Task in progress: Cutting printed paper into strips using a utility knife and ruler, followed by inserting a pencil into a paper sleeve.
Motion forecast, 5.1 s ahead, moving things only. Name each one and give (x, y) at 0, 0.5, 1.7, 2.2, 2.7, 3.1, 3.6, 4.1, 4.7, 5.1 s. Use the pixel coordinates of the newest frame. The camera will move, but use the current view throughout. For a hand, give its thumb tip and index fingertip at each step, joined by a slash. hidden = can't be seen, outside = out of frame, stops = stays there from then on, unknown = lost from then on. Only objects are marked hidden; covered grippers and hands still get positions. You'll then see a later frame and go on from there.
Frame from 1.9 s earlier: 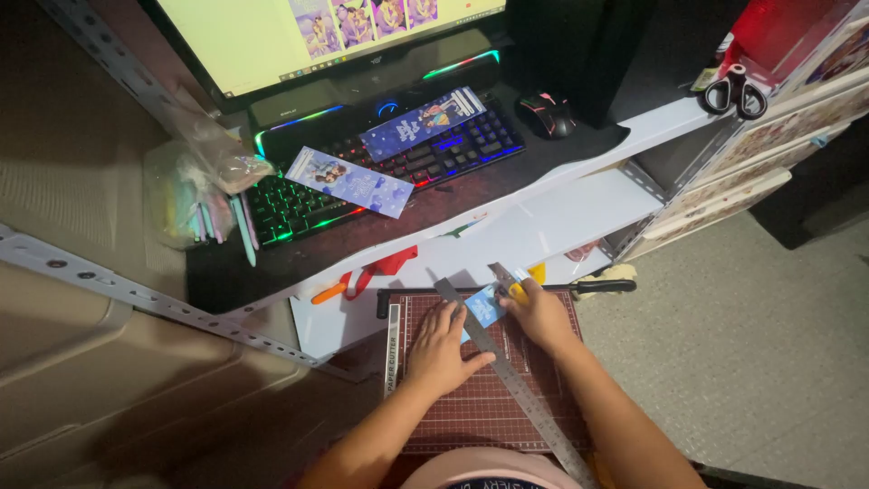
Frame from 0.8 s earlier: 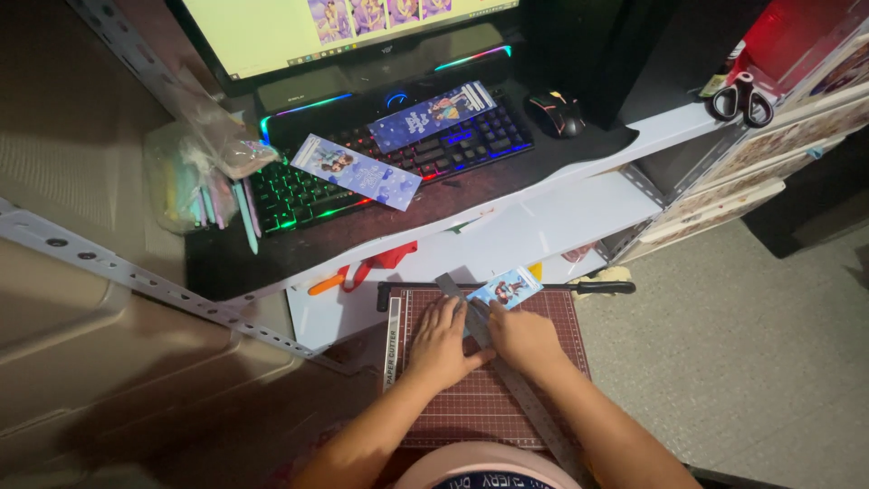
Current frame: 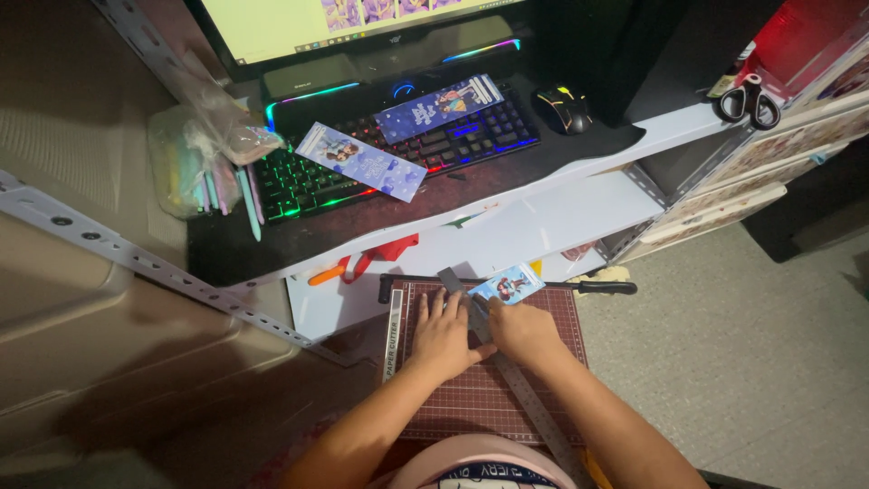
yellow utility knife: (487, 312) (488, 317) hidden (544, 322) (524, 323) (523, 324) (523, 325) (525, 325) (542, 319) (526, 321)
steel ruler: (515, 378) (514, 378) (518, 379) (518, 384) (505, 355) (505, 355) (505, 355) (505, 355) (519, 372) (516, 370)
light blue printed paper strip: (498, 291) (497, 291) (497, 293) (500, 292) (498, 260) (458, 116) (432, 113) stops
lavender printed paper strip: (361, 162) (361, 162) (361, 162) (361, 162) (361, 162) (361, 162) (361, 162) (382, 163) (490, 335) (476, 310)
left hand: (495, 352)/(465, 305) (491, 353)/(466, 301) (500, 352)/(466, 301) (499, 320)/(469, 284) (505, 252)/(486, 255) (451, 117)/(457, 79) (426, 131)/(429, 83) (420, 193)/(433, 178) (458, 367)/(481, 370) (479, 331)/(465, 326)
right hand: (496, 319)/(493, 308) (496, 326)/(494, 312) (505, 343)/(503, 322) (539, 321)/(533, 327) (521, 327)/(516, 327) (519, 327)/(515, 327) (519, 327)/(513, 326) (518, 330)/(516, 328) (518, 329)/(536, 322) (504, 339)/(524, 325)

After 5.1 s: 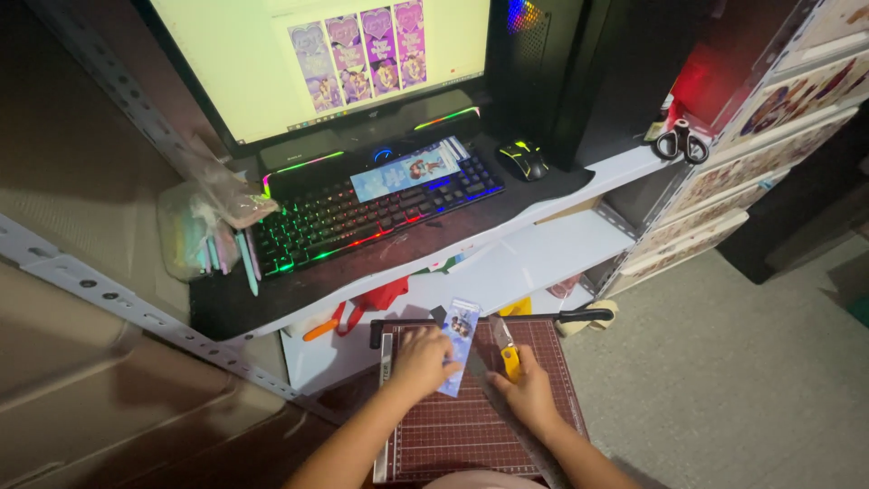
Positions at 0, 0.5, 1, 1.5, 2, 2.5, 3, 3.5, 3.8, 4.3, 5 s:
yellow utility knife: (509, 356) (505, 350) (523, 341) (524, 350) (521, 350) (528, 350) (520, 357) (509, 367) (507, 371) (510, 369) (515, 369)
steel ruler: (500, 402) (500, 399) (512, 383) (507, 389) (507, 393) (510, 390) (506, 396) (503, 408) stops
lavender printed paper strip: (458, 346) (445, 315) (427, 315) (463, 345) (462, 341) (459, 317) (457, 343) (466, 354) (468, 351) stops
left hand: (463, 368)/(450, 365) (444, 341)/(434, 279) (420, 324)/(423, 290) (447, 355)/(454, 319) (441, 375)/(430, 332) (430, 342)/(437, 309) (434, 362)/(435, 335) (433, 380)/(448, 353) (457, 376)/(448, 364) (475, 377)/(452, 345) (461, 371)/(452, 346)
right hand: (489, 376)/(507, 360) (488, 361)/(498, 353) (506, 356)/(519, 334) (500, 366)/(513, 360) (499, 366)/(512, 361) (505, 365)/(517, 359) (501, 374)/(512, 367) (496, 385)/(518, 353) (499, 390)/(507, 379) (494, 390)/(510, 374) (499, 382)/(512, 377)

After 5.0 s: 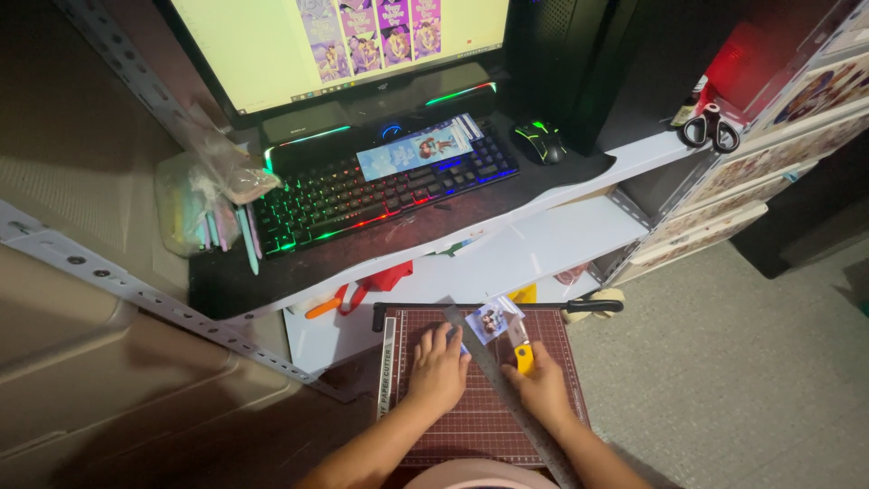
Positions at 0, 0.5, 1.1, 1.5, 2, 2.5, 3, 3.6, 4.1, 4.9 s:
yellow utility knife: (523, 355) (515, 353) (515, 353) (515, 352) (515, 352) (514, 352) (513, 353) (514, 351) (514, 352) (499, 340)
right hand: (506, 367)/(520, 362) (499, 375)/(513, 355) (498, 375)/(513, 358) (498, 375)/(511, 358) (497, 375)/(513, 359) (497, 375)/(511, 359) (496, 375)/(508, 355) (497, 373)/(510, 356) (497, 374)/(512, 355) (495, 340)/(498, 337)

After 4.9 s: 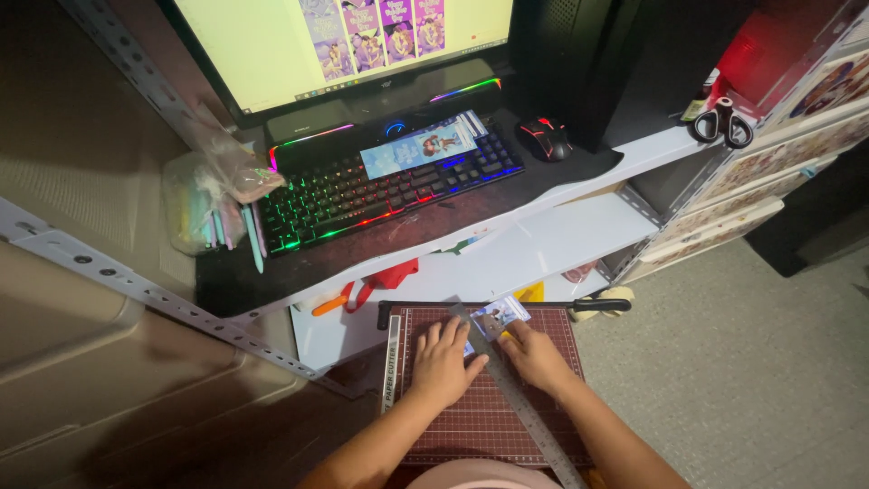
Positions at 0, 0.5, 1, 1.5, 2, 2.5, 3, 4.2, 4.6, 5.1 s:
yellow utility knife: (505, 338) (503, 337) (502, 337) (486, 327) (494, 345) (510, 345) (526, 345) (521, 298) stops
right hand: (501, 339)/(504, 336) (498, 340)/(505, 341) (498, 339)/(504, 341) (491, 328)/(493, 326) (501, 344)/(504, 346) (503, 354)/(512, 361) (529, 345)/(521, 352) (495, 325)/(523, 300) (503, 322)/(527, 298) (504, 323)/(528, 301)

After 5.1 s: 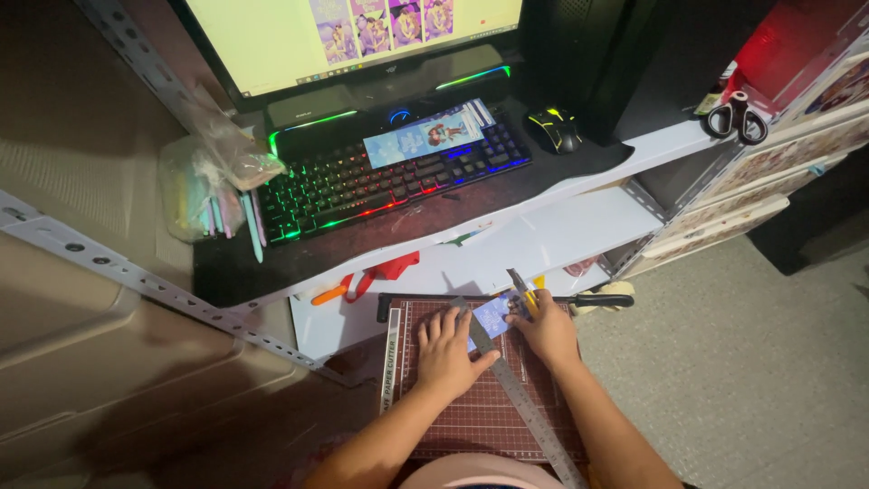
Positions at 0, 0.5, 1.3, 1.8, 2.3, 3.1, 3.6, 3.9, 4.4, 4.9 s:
yellow utility knife: (528, 297) (529, 297) (528, 299) (528, 299) (528, 300) (528, 299) (523, 311) (515, 332) stops
right hand: (508, 320)/(533, 298) (508, 321)/(533, 300) (508, 321)/(533, 299) (509, 321)/(534, 299) (508, 319)/(533, 299) (509, 321)/(533, 301) (515, 322)/(523, 309) (510, 340)/(511, 323) stops

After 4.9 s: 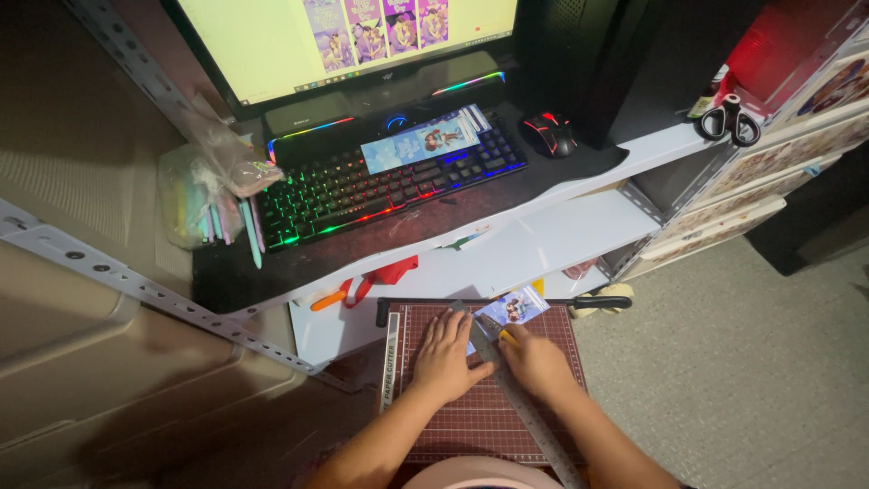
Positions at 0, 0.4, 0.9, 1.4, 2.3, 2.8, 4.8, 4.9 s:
yellow utility knife: (505, 336) (491, 338) (493, 340) (498, 348) (541, 338) (514, 336) hidden (524, 319)
steel ruler: (516, 395) (518, 399) (519, 400) (519, 398) (519, 393) (514, 392) (480, 318) (480, 318)
left hand: (494, 369)/(468, 319) (485, 370)/(469, 322) (471, 363)/(472, 319) (475, 362)/(471, 320) (501, 364)/(469, 313) (486, 330)/(489, 302) (453, 236)/(454, 235) (455, 236)/(453, 237)
right hand: (505, 346)/(504, 330) (491, 352)/(486, 321) (497, 356)/(494, 329) (504, 362)/(503, 338) (535, 340)/(529, 340) (504, 342)/(509, 321) unknown

